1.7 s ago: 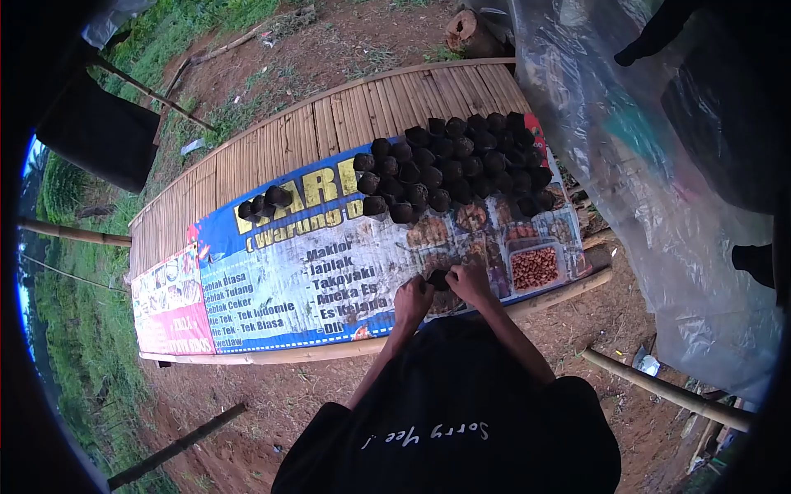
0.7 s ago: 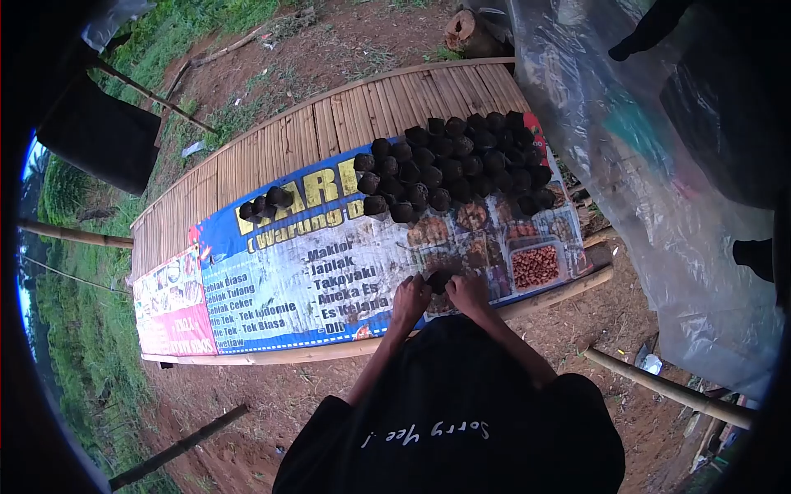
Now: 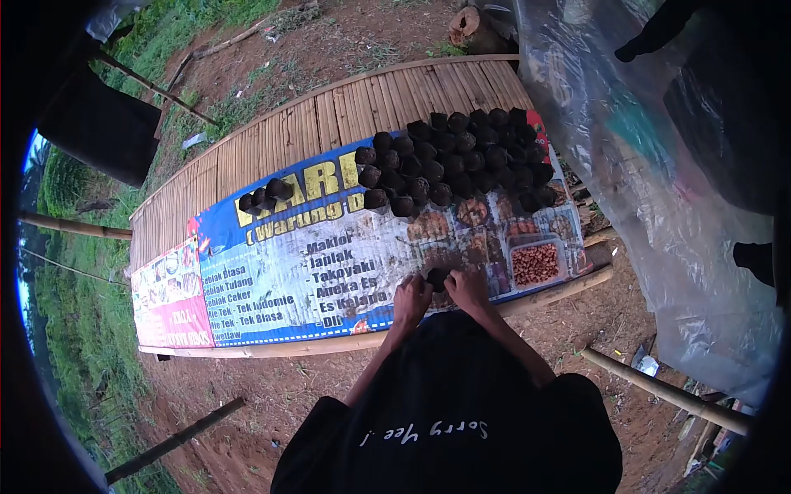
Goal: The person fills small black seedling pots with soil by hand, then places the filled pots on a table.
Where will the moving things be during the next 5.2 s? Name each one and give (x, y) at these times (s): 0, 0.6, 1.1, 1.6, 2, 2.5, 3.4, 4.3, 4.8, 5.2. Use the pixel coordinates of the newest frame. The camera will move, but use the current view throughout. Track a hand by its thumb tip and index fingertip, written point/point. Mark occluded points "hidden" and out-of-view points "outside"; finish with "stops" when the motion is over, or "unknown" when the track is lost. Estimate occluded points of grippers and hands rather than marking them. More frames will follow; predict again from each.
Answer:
left hand: (427, 284)/(421, 285) (429, 279)/(421, 275) (428, 282)/(420, 284) (429, 277)/(423, 273) (434, 276)/(425, 269) (431, 280)/(428, 276) (430, 278)/(427, 276) (429, 273)/(421, 271) (429, 273)/(425, 271) (430, 280)/(425, 276)

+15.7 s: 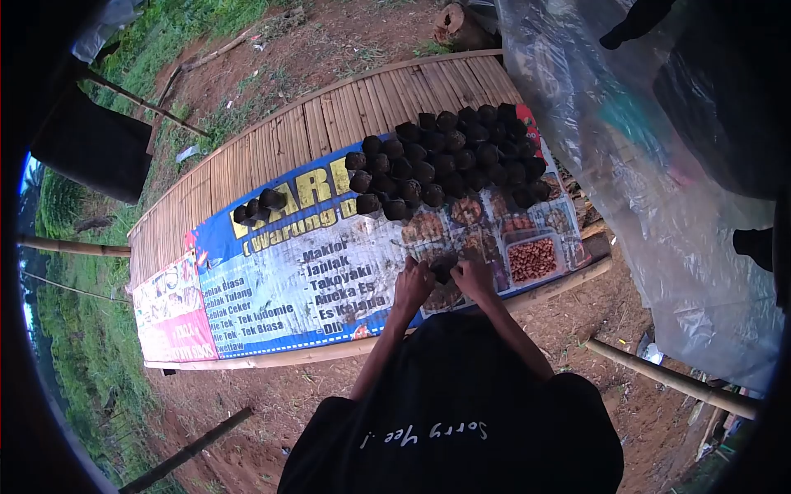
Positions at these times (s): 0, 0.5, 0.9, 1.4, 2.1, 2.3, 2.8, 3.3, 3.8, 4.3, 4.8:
right hand: (453, 268)/(461, 270) (451, 275)/(463, 277) (452, 273)/(460, 274) (450, 276)/(458, 275) (452, 276)/(461, 280) (449, 281)/(458, 285) (449, 272)/(457, 272) (449, 274)/(460, 275) (454, 276)/(461, 275) (453, 272)/(462, 275) (439, 288)/(444, 259)

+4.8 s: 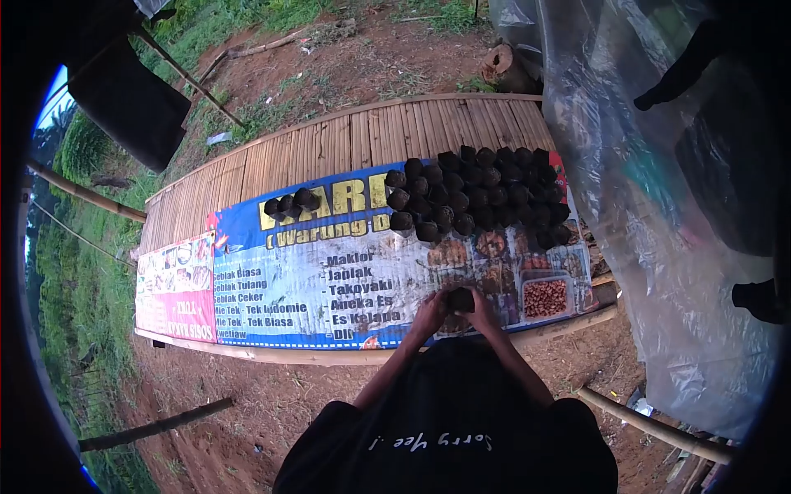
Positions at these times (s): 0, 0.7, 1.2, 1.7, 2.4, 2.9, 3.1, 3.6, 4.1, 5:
small black seedling pot: (459, 300) (376, 272) (341, 229) (331, 199) (323, 193) stops
small black seedling pot: (428, 231) (428, 231) (428, 231) (428, 231) (428, 231) (428, 231) (430, 230) (441, 273) (458, 296) (459, 294)
left hand: (447, 306)/(447, 289) (371, 286)/(365, 269) (336, 242)/(329, 226) (329, 218)/(323, 208) (341, 234)/(342, 239) (389, 277)/(385, 289) (395, 283)/(391, 285) (421, 283)/(414, 282) (448, 292)/(443, 292) (449, 292)/(444, 290)
right hand: (455, 312)/(464, 286) (379, 285)/(386, 263) (341, 242)/(352, 219) (334, 212)/(341, 193) (346, 234)/(346, 223) (434, 256)/(440, 259) (429, 234)/(441, 244) (451, 276)/(455, 275) (469, 294)/(475, 293) (472, 293)/(478, 292)

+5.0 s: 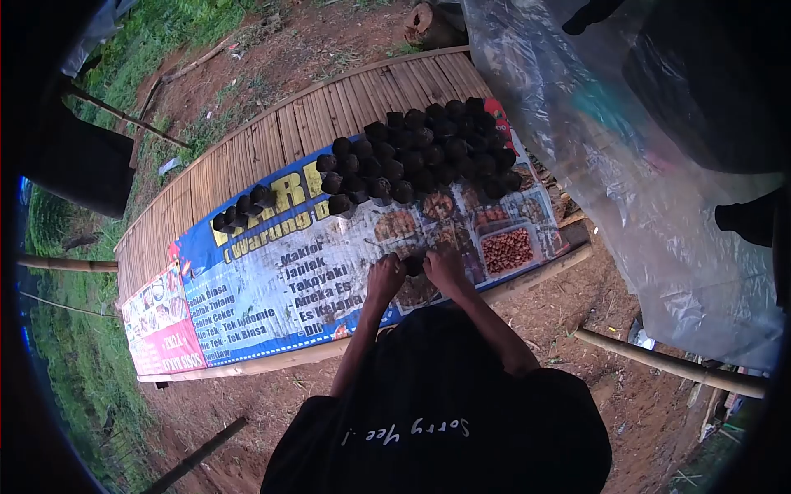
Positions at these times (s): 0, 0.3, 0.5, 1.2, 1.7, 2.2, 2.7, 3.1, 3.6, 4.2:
left hand: (402, 265)/(396, 264) (402, 262)/(396, 261) (402, 263)/(395, 261) (401, 267)/(394, 266) (406, 272)/(396, 280) (405, 266)/(394, 270) (401, 267)/(395, 269) (396, 276)/(387, 258) (412, 277)/(402, 252) (411, 276)/(401, 252)
right hand: (425, 261)/(431, 259) (421, 258)/(428, 255) (422, 257)/(430, 256) (421, 259)/(428, 256) (448, 241)/(455, 228) (433, 246)/(442, 240) (421, 254)/(427, 250) (425, 253)/(426, 253) (411, 265)/(412, 261) (413, 267)/(413, 263)

